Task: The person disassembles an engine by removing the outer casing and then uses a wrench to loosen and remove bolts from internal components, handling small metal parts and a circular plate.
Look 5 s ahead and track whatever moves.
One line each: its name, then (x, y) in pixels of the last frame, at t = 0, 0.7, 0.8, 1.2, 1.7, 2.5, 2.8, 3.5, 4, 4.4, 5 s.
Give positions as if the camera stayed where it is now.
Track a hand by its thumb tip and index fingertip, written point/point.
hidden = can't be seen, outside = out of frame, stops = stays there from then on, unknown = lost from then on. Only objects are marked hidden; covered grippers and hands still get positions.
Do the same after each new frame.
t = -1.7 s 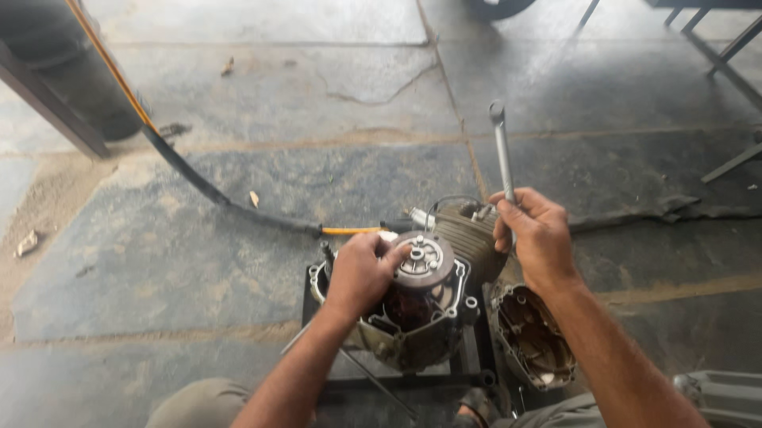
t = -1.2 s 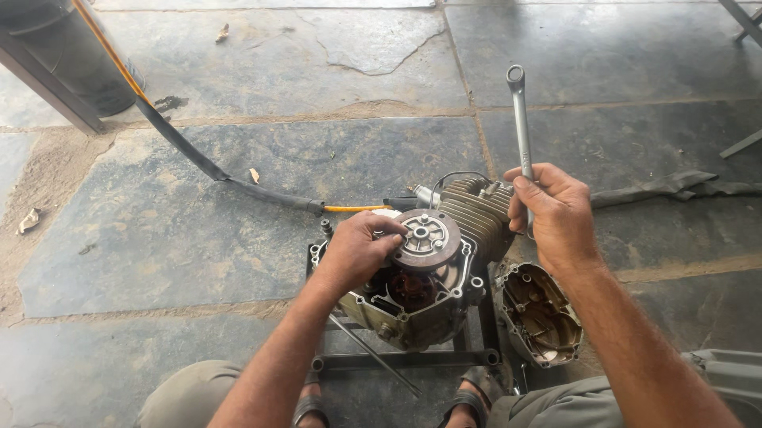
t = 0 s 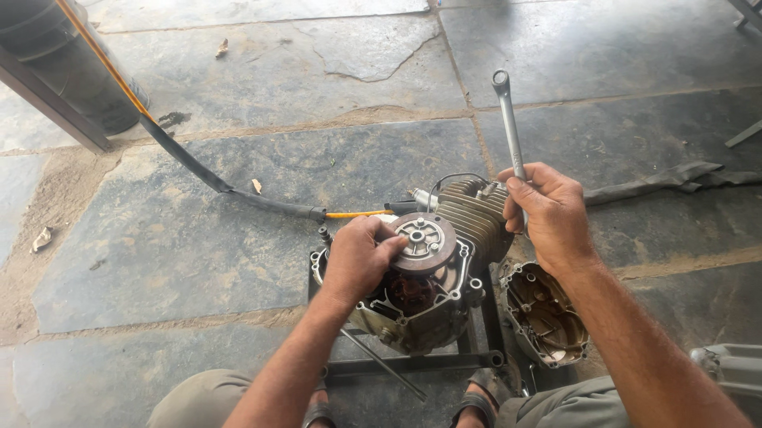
silver ring wrench: (514, 152) (515, 155) (514, 155) (516, 160) (516, 159) (509, 165) (505, 166) (478, 185) (436, 226) (422, 252) (420, 263)
small steel bolt: (404, 243) (405, 243) (405, 242) (408, 245) (406, 244) (407, 245) (404, 244) (395, 223) (421, 236) hidden hidden
left hand: (403, 240)/(394, 240) (403, 239)/(399, 237) (406, 240)/(393, 239) (409, 241)/(397, 239) (409, 240)/(404, 239) (403, 246)/(404, 240) (402, 243)/(393, 240) (391, 217)/(398, 228) (409, 231)/(423, 248) (415, 246)/(431, 254) (422, 254)/(439, 263)
right hand: (511, 182)/(500, 181) (513, 184)/(500, 185) (512, 185)/(500, 185) (515, 187)/(501, 186) (516, 188)/(503, 187) (510, 191)/(497, 190) (507, 191)/(494, 191) (462, 218)/(463, 221) (424, 247)/(426, 236) (433, 253)/(427, 246) (439, 261)/(437, 260)

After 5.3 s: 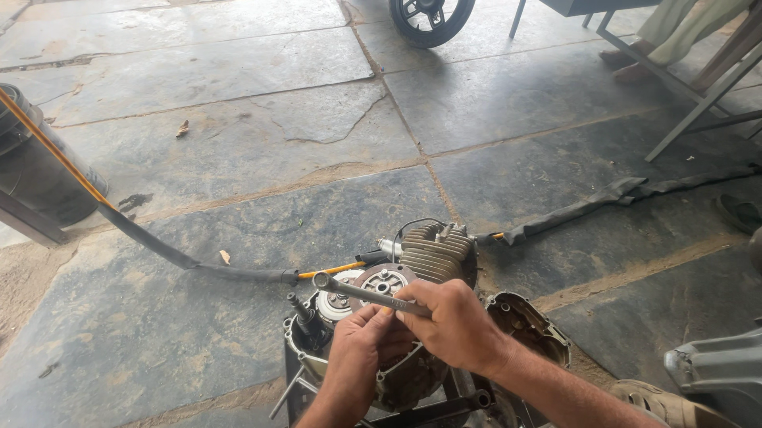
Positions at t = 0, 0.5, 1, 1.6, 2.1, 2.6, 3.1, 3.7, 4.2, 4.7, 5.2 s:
silver ring wrench: (391, 302) (389, 312) (557, 226) (531, 333) (554, 306) (510, 211) (734, 105) (475, 237) (475, 236) (468, 245) (465, 264)
left hand: (388, 305)/(409, 313) (392, 320)/(402, 317) (369, 319)/(369, 311) (335, 303)/(324, 299) (347, 309)/(338, 303) (389, 286)/(386, 273) (406, 295)/(393, 289) (405, 300)/(393, 294) (405, 298)/(398, 296) (406, 295)/(405, 283) (414, 303)/(413, 301)
right hand: (399, 310)/(398, 307) (406, 317)/(404, 308) (553, 255)/(554, 253) (533, 345)/(535, 341) (557, 324)/(559, 317) (514, 229)/(512, 222) (719, 111)/(680, 118) (475, 255)/(461, 257) (474, 250)/(461, 252) (468, 261)/(455, 261) (464, 274)/(450, 275)

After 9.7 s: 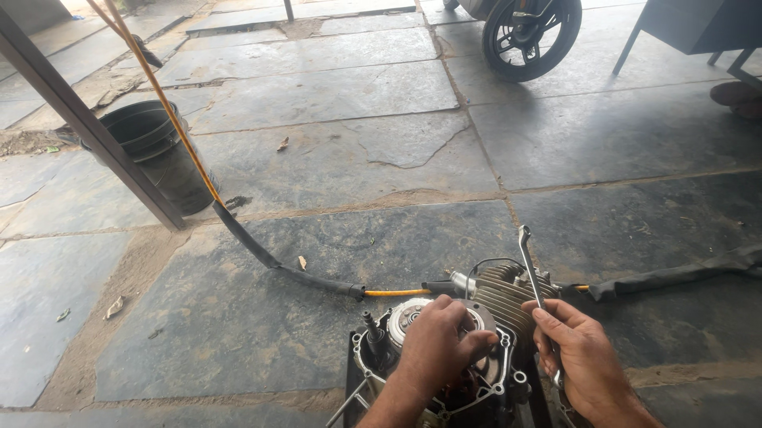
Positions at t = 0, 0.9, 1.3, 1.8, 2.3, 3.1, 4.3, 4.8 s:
silver ring wrench: (541, 304) (543, 304) (541, 303) (534, 307) (507, 344) (489, 333) (504, 326) (519, 321)
left hand: (492, 343)/(468, 332) (483, 343)/(475, 334) (478, 342)/(470, 336) (485, 337)/(468, 335) (477, 340)/(473, 332) (458, 343)/(456, 323) (483, 356)/(484, 342) (498, 373)/(495, 338)
right hand: (542, 313)/(524, 312) (543, 313)/(526, 312) (540, 313)/(523, 312) (533, 316)/(517, 314) (496, 359)/(483, 339) (493, 367)/(477, 350) (486, 349)/(479, 333) (501, 343)/(496, 340)

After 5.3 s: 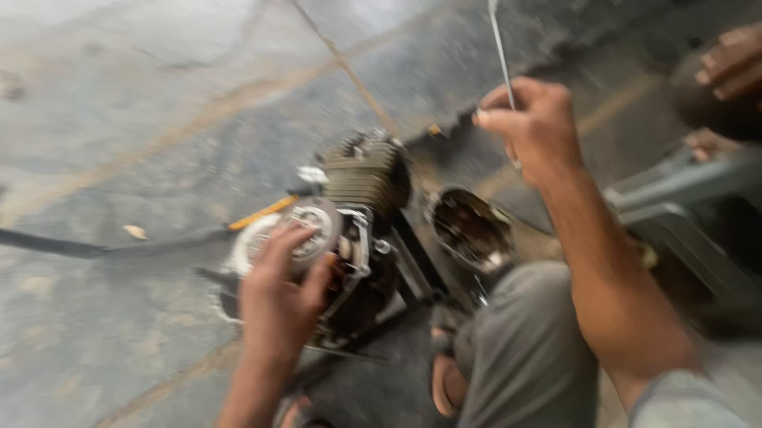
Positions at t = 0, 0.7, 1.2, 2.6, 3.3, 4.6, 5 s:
silver ring wrench: (507, 83) (477, 233) (483, 207) (339, 190) (355, 190) (351, 156) (386, 159)
left hand: (330, 257)/(309, 227) (350, 294)/(313, 226) (331, 275)/(291, 216) (281, 196)/(273, 197) (275, 207)/(279, 199) (294, 204)/(285, 205) (295, 202)/(285, 205)
right hand: (482, 121)/(486, 114) (479, 250)/(478, 245) (483, 221)/(482, 218) (337, 201)/(343, 192) (341, 199)/(347, 195) (346, 156)/(336, 153) (372, 156)/(367, 144)

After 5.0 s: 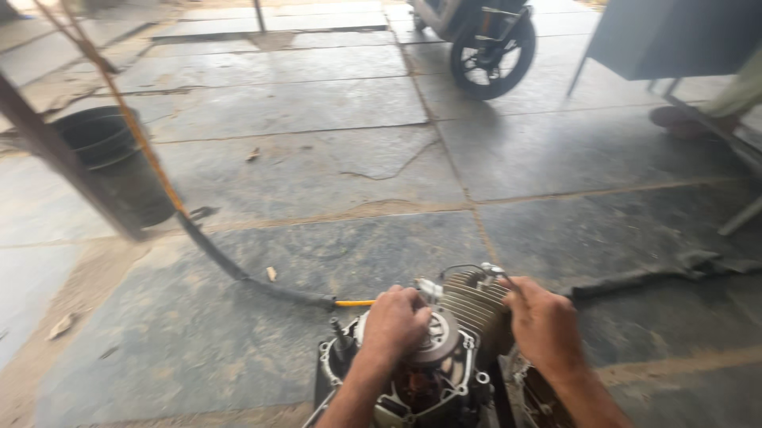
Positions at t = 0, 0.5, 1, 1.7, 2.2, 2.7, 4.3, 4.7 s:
silver ring wrench: (519, 297) (515, 294) (470, 317) (471, 320) (462, 340) (463, 322) (461, 316) (470, 318)
left hand: (428, 308)/(418, 307) (430, 306)/(417, 309) (425, 309)/(417, 312) (435, 311)/(428, 314) (432, 317)/(420, 308) (411, 315)/(402, 313) unknown
right hand: (507, 291)/(504, 279) (506, 290)/(500, 278) (465, 316)/(459, 313) (463, 321)/(453, 321) (456, 326)/(448, 316) (457, 321)/(449, 315) (461, 317)/(457, 309) (463, 317)/(457, 306)

